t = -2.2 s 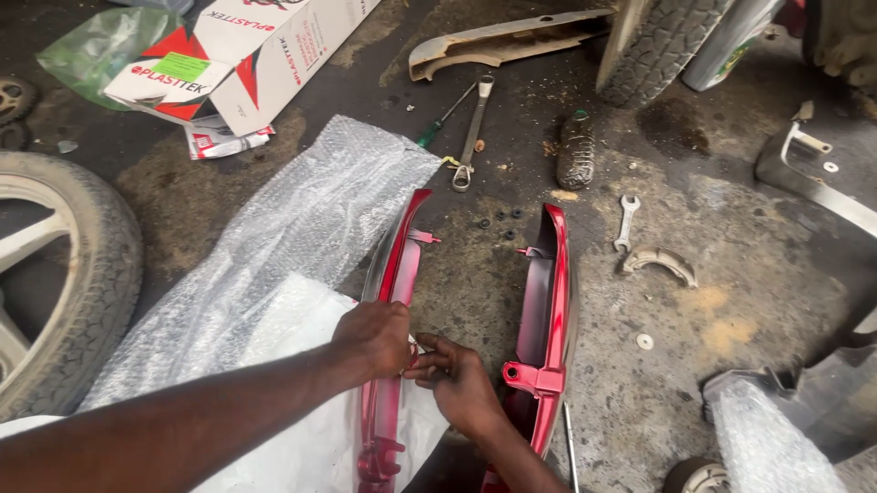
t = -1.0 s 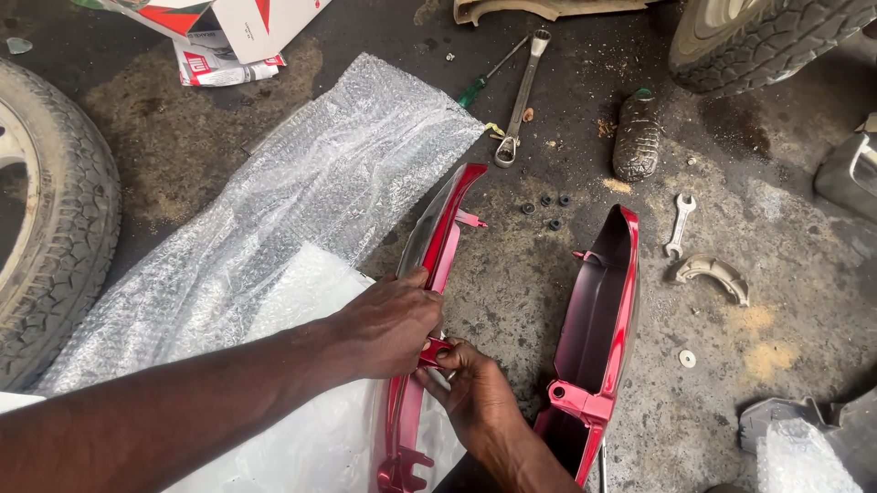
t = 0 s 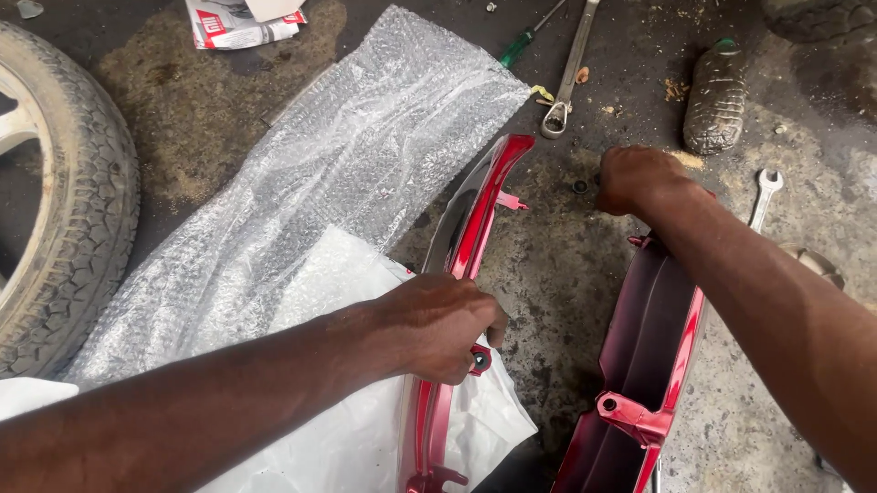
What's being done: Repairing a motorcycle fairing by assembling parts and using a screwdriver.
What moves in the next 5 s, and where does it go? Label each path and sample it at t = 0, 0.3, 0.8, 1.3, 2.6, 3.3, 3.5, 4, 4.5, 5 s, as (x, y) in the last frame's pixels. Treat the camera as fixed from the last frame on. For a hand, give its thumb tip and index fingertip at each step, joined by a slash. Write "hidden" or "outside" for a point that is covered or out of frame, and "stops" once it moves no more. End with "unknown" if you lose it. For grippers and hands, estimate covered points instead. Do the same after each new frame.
red motorcycle fairing: (655, 427) (654, 421) (655, 423) (657, 424) (687, 485) (661, 448) (647, 443) (659, 436) (662, 428) (667, 421)
black rubber grommet: hidden hidden (708, 333) outside (725, 444) (612, 399) (604, 402) (609, 399) hidden hidden
left hand: (452, 360)/(471, 346) (457, 339)/(465, 342) (448, 330)/(468, 337) (469, 356)/(471, 352) (724, 481)/(708, 453) (589, 389)/(589, 391) (603, 393)/(606, 397) (601, 402)/(602, 399) (606, 409)/(604, 395) (606, 404)/(608, 392)
right hand: (609, 201)/(624, 185) (595, 205)/(611, 181) (721, 355)/(719, 338) outside (753, 481)/(748, 454) (645, 438)/(638, 418) (638, 434)/(627, 407) (642, 430)/(633, 414) (653, 428)/(643, 414) (636, 429)/(630, 401)

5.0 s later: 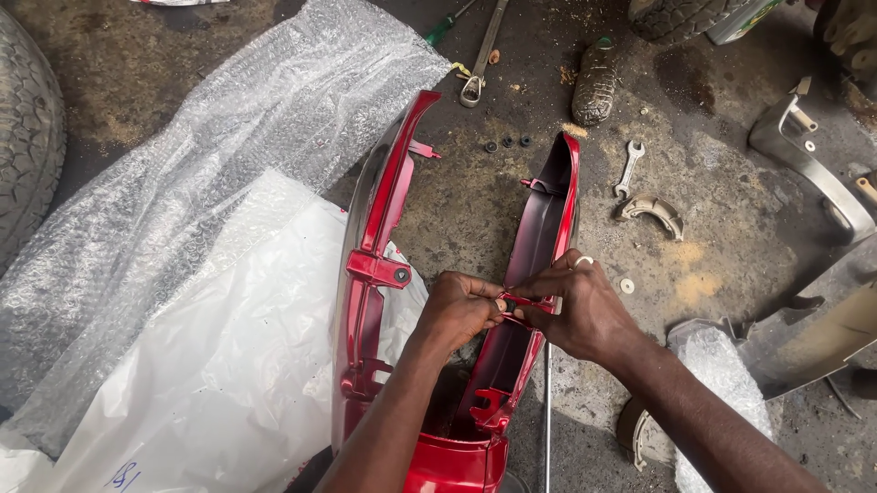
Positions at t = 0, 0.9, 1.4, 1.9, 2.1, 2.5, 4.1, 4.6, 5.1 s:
long green-handled screwdriver: (548, 442) (548, 442) (548, 442) (548, 442) (548, 442) (548, 442) (548, 442) (548, 442) (592, 440)
right hand: (520, 314)/(517, 294) (521, 320)/(518, 307) (521, 315)/(520, 309) (531, 315)/(524, 307) (525, 319)/(517, 302) (523, 316)/(514, 307) (576, 429)/(587, 422) unknown

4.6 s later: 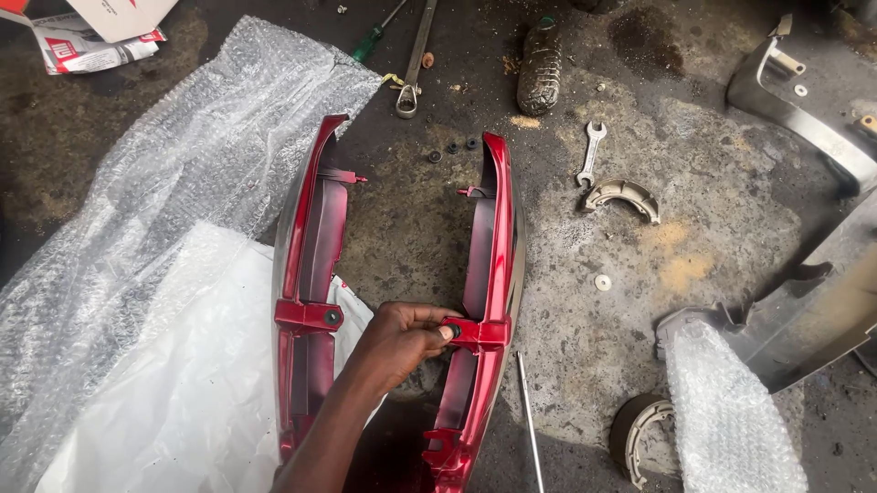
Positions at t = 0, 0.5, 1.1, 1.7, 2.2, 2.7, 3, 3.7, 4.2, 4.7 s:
long green-handled screwdriver: (533, 445) (573, 449) (642, 455) (644, 457) (640, 455) (627, 451) (626, 442) (611, 429) (663, 445) (649, 432)

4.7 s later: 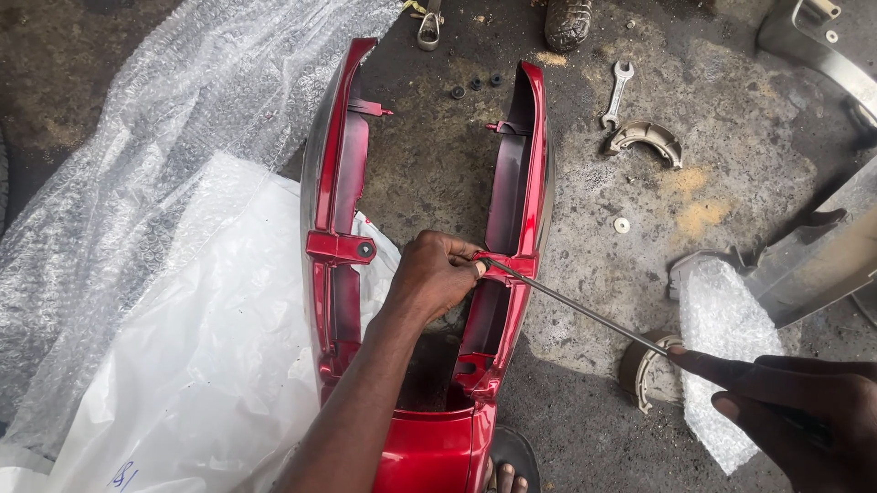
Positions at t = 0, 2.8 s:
long green-handled screwdriver: (666, 353) (671, 329)
right hand: (722, 398)/(693, 356) (729, 370)/(695, 336)

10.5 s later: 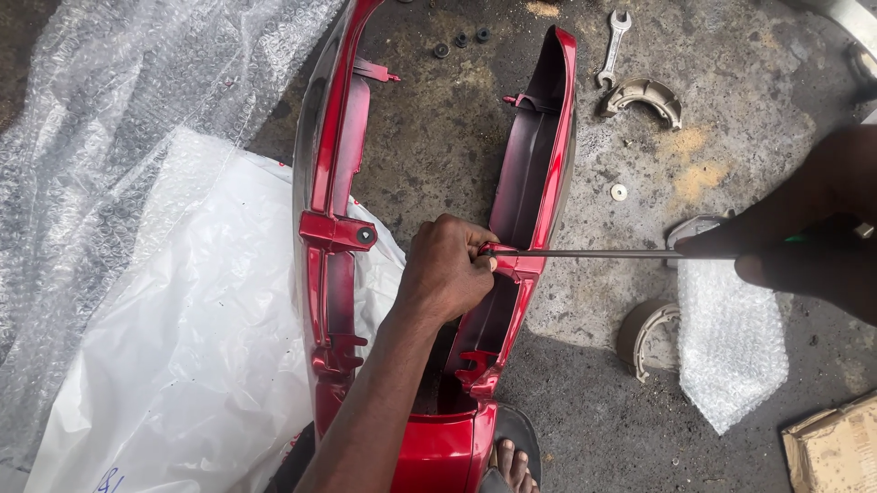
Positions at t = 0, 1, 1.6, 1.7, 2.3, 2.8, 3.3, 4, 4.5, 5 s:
long green-handled screwdriver: (678, 255) (693, 288) (718, 260) (693, 250) (741, 140) (707, 163) (683, 157) (670, 178) (662, 182) (659, 186)
left hand: (491, 262)/(500, 249) (486, 268)/(482, 251) (483, 263)/(479, 246) (483, 261)/(478, 247) (489, 261)/(482, 250) stops
right hand: (748, 267)/(696, 257) (743, 328)/(705, 285) (767, 301)/(777, 256) (757, 304)/(749, 254) outside outside outside outside/(864, 148) outside/(854, 156) outside/(861, 141)

